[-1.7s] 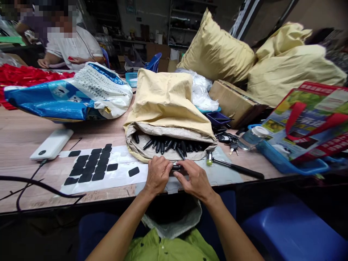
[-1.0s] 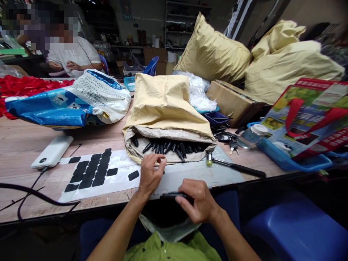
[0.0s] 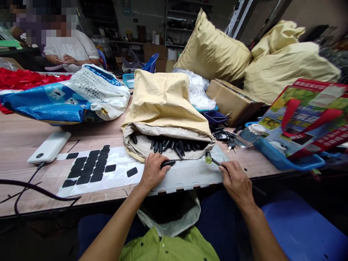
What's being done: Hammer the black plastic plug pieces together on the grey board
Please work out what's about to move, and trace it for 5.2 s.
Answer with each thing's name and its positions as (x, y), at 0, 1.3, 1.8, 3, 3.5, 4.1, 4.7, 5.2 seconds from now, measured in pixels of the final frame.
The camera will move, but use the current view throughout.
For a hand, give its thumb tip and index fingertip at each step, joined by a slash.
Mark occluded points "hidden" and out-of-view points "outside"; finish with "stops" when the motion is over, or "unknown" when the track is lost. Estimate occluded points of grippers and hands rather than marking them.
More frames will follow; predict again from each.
small mallet with yellow tip and black handle: (231, 173) (212, 177) (218, 164) (218, 164) (219, 163) (219, 163) (217, 169) (197, 176)
black plastic plug piece: hidden hidden hidden hidden hidden (159, 155) (168, 166) (167, 167)
left hand: (168, 165)/(169, 161) (169, 167)/(170, 163) (165, 160)/(168, 164) (169, 216)/(173, 207) (153, 139)/(152, 140) (158, 156)/(159, 154) (169, 168)/(169, 164) (169, 170)/(169, 165)
right hand: (220, 167)/(218, 164) (202, 168)/(197, 160) (209, 162)/(205, 159) (209, 163)/(206, 159) (210, 163)/(206, 159) (210, 163)/(206, 159) (206, 162)/(202, 159) (188, 169)/(179, 162)

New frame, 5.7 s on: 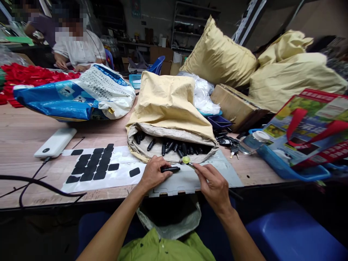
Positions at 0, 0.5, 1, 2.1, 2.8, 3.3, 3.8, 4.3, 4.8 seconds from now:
small mallet with yellow tip and black handle: (211, 178) (216, 171) stops
left hand: (171, 172)/(171, 168) (171, 168)/(171, 169) (172, 170)/(172, 169) (170, 170)/(170, 175) (168, 168)/(169, 174) (168, 169)/(168, 174) (169, 168)/(168, 174) (170, 176)/(170, 181) (172, 220)/(179, 206)
right hand: (198, 172)/(192, 164) (207, 169)/(202, 165) (173, 173)/(177, 173) (172, 176)/(174, 176) (178, 165)/(173, 173) (176, 166)/(174, 178) (174, 169)/(172, 168) (178, 173)/(176, 170) (185, 171)/(179, 169)

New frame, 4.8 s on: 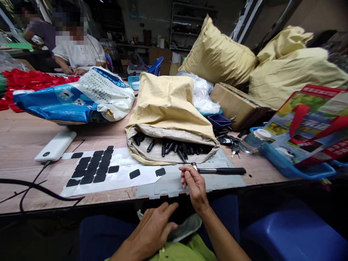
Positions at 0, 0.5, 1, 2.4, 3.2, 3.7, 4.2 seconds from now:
black plastic plug piece: (151, 146) (151, 145) (173, 169) (172, 171) (173, 167) (177, 178) hidden
left hand: (174, 222)/(181, 207) (153, 146)/(149, 146) (173, 172)/(171, 170) (170, 174)/(170, 170) (169, 164)/(167, 174) (173, 176)/(171, 184) (166, 162)/(166, 163)
right hand: (186, 172)/(180, 169) (182, 175)/(177, 173) (210, 175)/(203, 167) (204, 168)/(199, 162) (211, 167)/(207, 163) stops

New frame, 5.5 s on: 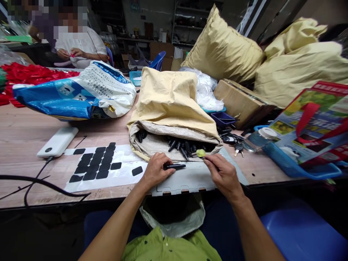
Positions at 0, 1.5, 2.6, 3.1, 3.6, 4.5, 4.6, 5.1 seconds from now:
black plastic plug piece: (174, 166) (173, 165) (172, 165) (165, 161) (170, 163) stops
left hand: (174, 169)/(172, 165) (174, 168)/(172, 163) (173, 167)/(171, 159) (172, 161)/(170, 163) (174, 166)/(171, 169) (174, 166)/(175, 164) stops
right hand: (208, 161)/(203, 156) (213, 171)/(208, 168) (174, 168)/(172, 163) (174, 163)/(172, 154) (169, 159)/(170, 159) (172, 164)/(173, 158) (171, 164)/(173, 160) (171, 164)/(174, 164)

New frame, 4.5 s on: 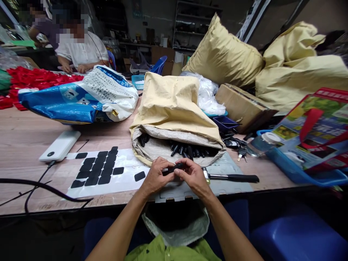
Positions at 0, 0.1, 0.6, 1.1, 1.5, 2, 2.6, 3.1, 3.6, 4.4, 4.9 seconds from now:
black plastic plug piece: (172, 170) (172, 170) (172, 172) (175, 173) (178, 172) (175, 170) (175, 172) (175, 174) (175, 174) (175, 176) (182, 187)
left hand: (176, 172)/(177, 170) (176, 173)/(177, 170) (176, 174)/(178, 174) (178, 175)/(180, 171) (177, 175)/(180, 170) (171, 172)/(175, 171) (173, 173)/(176, 170) (173, 176)/(176, 173) (170, 174)/(176, 173) (172, 176)/(176, 175) (169, 188)/(180, 178)
right hand: (175, 170)/(175, 164) (174, 170)/(175, 165) (174, 170)/(177, 170) (177, 175)/(179, 172) (181, 173)/(182, 177) (176, 172)/(178, 177) (175, 177)/(176, 171) (176, 175)/(176, 175) (176, 175)/(177, 180) (176, 176)/(176, 178) (185, 190)/(186, 193)

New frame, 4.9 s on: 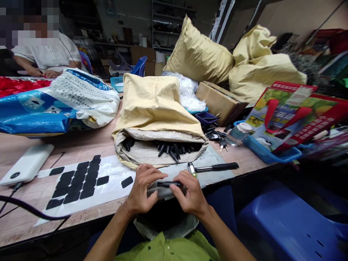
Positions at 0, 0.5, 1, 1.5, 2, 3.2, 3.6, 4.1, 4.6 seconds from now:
small mallet with yellow tip and black handle: (213, 167) (213, 167) (213, 167) (214, 169) (203, 180) (206, 169) stops
black plastic plug piece: hidden (161, 150) (161, 148) (164, 169) (164, 169) (163, 167) (165, 168) (166, 168) (166, 171)
left hand: (157, 187)/(167, 175) (157, 158)/(161, 150) (161, 150)/(160, 148) (166, 170)/(165, 166) (166, 172)/(166, 168) (162, 163)/(160, 172) (162, 164)/(160, 174) (164, 166)/(163, 173) (164, 167)/(161, 176)
right hand: (173, 186)/(174, 188) (176, 216)/(171, 207) (199, 180)/(195, 178) (203, 170)/(202, 168) (189, 170)/(183, 163) (198, 170)/(190, 165) (166, 175)/(166, 165) (166, 172)/(170, 170) (166, 176)/(169, 172)

